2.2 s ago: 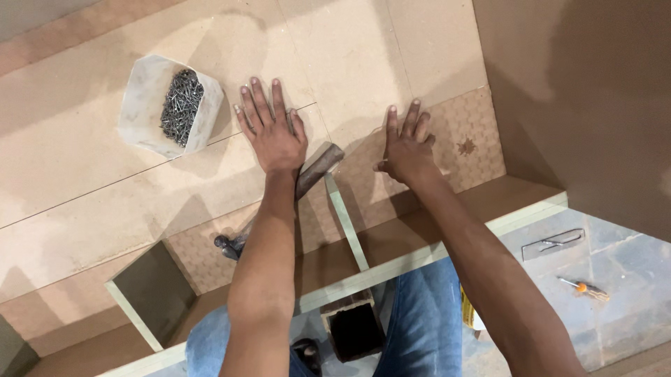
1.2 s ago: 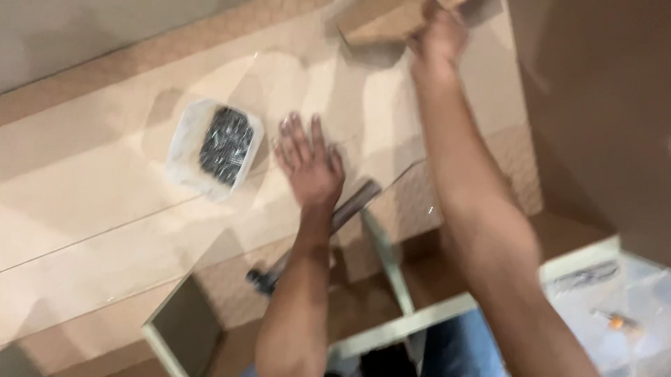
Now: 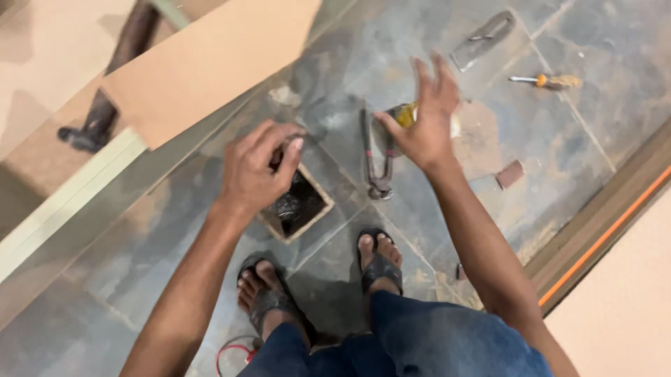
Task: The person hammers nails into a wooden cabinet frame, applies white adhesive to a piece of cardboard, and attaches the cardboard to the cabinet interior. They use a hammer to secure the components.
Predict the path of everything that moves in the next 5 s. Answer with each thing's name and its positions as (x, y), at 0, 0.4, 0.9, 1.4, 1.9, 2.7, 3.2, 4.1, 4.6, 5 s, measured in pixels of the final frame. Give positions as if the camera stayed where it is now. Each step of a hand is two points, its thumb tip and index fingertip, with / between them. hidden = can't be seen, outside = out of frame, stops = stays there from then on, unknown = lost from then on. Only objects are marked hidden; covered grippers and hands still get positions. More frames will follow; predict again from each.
yellow tub of white glue: (419, 120) (405, 111) (326, 97) (212, 94) (77, 78) (172, 45) (167, 44) stops
left hand: (299, 139)/(297, 136) (362, 159)/(353, 98) (329, 129)/(299, 75) (245, 129)/(154, 76) (159, 107)/outside (219, 88)/(134, 30) (215, 84)/(136, 34) (216, 80)/(133, 32) stops
right hand: (378, 121)/(413, 63) (391, 145)/(446, 83) (339, 211)/(341, 111) (282, 190)/(254, 101) (255, 142)/(225, 128) outside (340, 5)/outside (318, 18)/outside (335, 63)/(304, 22) (295, 44)/outside

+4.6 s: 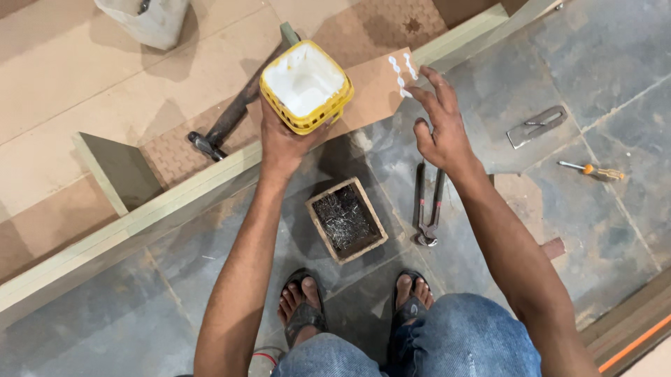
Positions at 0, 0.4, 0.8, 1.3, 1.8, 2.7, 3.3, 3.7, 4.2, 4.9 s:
yellow tub of white glue: (305, 87) (308, 85) (308, 89) (322, 100) (283, 75) (275, 90) (287, 92) stops
left hand: (332, 119)/(289, 76) (334, 118)/(288, 75) (334, 120)/(286, 77) (343, 127)/(290, 73) (288, 114)/(241, 49) (303, 118)/(246, 81) (317, 119)/(261, 81) stops
right hand: (423, 123)/(408, 90) (394, 104)/(381, 63) (403, 139)/(390, 93) (386, 161)/(389, 111) (323, 165)/(295, 99) (388, 95)/(375, 70) (389, 119)/(377, 94) (398, 142)/(382, 111) (364, 113)/(351, 78) (396, 132)/(385, 93)

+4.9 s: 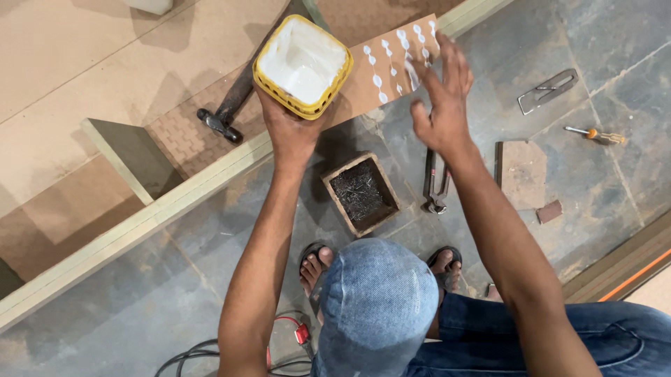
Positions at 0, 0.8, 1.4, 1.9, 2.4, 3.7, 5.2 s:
yellow tub of white glue: (303, 67) (294, 64) (294, 63) (273, 79) (226, 68) (192, 101) (231, 85)
left hand: (335, 97)/(275, 59) (329, 93)/(265, 60) (333, 96)/(268, 62) (286, 114)/(246, 58) (264, 98)/(167, 53) (233, 114)/(150, 102) (250, 119)/(190, 73)
right hand: (417, 107)/(408, 65) (364, 102)/(353, 50) (377, 149)/(366, 107) (319, 167)/(300, 94) (302, 137)/(268, 76) (306, 125)/(279, 102) (297, 140)/(257, 90)

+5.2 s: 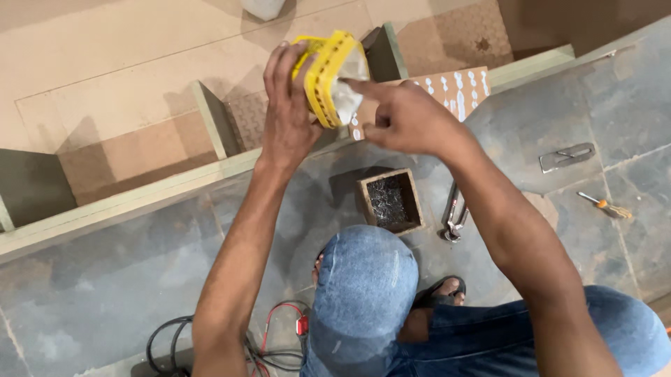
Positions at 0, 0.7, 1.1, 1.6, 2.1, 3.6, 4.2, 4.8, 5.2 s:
yellow tub of white glue: (331, 79) (296, 86) (303, 87) (299, 88) (329, 95) (304, 84) stops
left hand: (330, 111)/(315, 59) (319, 110)/(269, 80) (323, 111)/(271, 81) (322, 110)/(270, 82) (337, 121)/(305, 76) (329, 106)/(276, 79) (328, 106)/(274, 78) stops
right hand: (370, 131)/(350, 87) (380, 115)/(372, 94) (380, 122)/(368, 98) (386, 148)/(373, 129) (385, 146)/(358, 109) (397, 128)/(382, 99) (407, 147)/(395, 113) (404, 157)/(398, 114) (419, 150)/(414, 109)

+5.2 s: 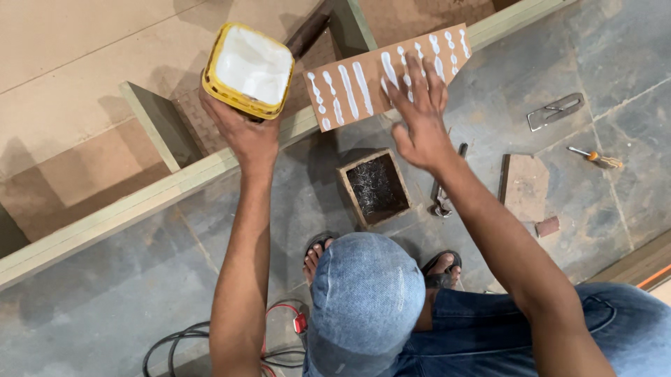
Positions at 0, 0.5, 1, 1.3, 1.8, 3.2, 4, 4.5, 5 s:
long tan board with a cut corner: (388, 76) (388, 76) (388, 76) (388, 76) (387, 79) (440, 69) (494, 144) (496, 149) (496, 149)
yellow tub of white glue: (248, 71) (252, 68) (248, 67) (247, 67) (246, 70) (263, 84) (501, 123) (501, 131) (520, 154)
short brown wooden offcut: (525, 187) (525, 187) (525, 187) (525, 187) (525, 187) (525, 187) (525, 187) (523, 184) (527, 150)
left hand: (282, 94)/(211, 70) (284, 91)/(213, 66) (284, 90)/(212, 71) (283, 89)/(213, 69) (286, 92)/(215, 71) (294, 100)/(223, 76) (451, 155)/(444, 103) (449, 160)/(446, 106) (464, 173)/(468, 123)
right hand: (398, 128)/(387, 82) (384, 112)/(378, 64) (387, 142)/(388, 88) (392, 129)/(388, 90) (388, 111)/(388, 101) (441, 112)/(451, 18) (476, 165)/(532, 146) (503, 197)/(559, 171) (492, 171)/(570, 132)

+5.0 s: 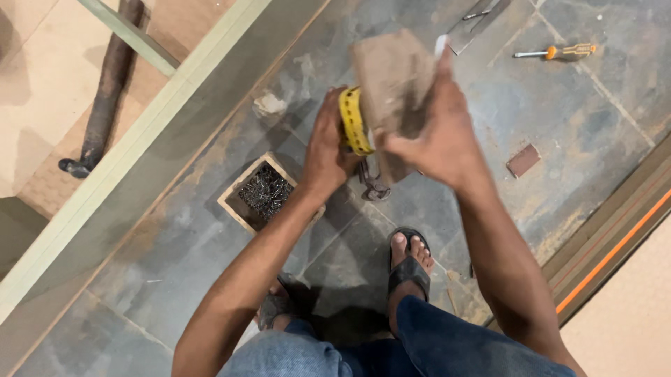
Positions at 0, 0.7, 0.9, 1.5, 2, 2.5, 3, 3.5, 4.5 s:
long tan board with a cut corner: (407, 100) (407, 100) (407, 100) (399, 87) (373, 88) (349, 118) (356, 130) (346, 121) (357, 134)
yellow tub of white glue: (358, 120) (465, 111) (482, 114) (474, 116) stops
short brown wooden offcut: (398, 99) (507, 104) (520, 108) stops
left hand: (369, 147)/(339, 88) (367, 123)/(375, 70) (359, 119)/(362, 76) (345, 151)/(350, 124) (349, 113)/(362, 100) (308, 99)/(331, 107) (315, 95)/(339, 98) (307, 96)/(329, 100) (315, 102)/(338, 101)
right hand: (386, 137)/(452, 51) (508, 113)/(532, 79) (530, 119)/(567, 86) (393, 143)/(442, 94) (371, 160)/(432, 99) (411, 130)/(426, 68) (421, 116)/(405, 68) (423, 148)/(403, 111) (443, 108)/(401, 82)

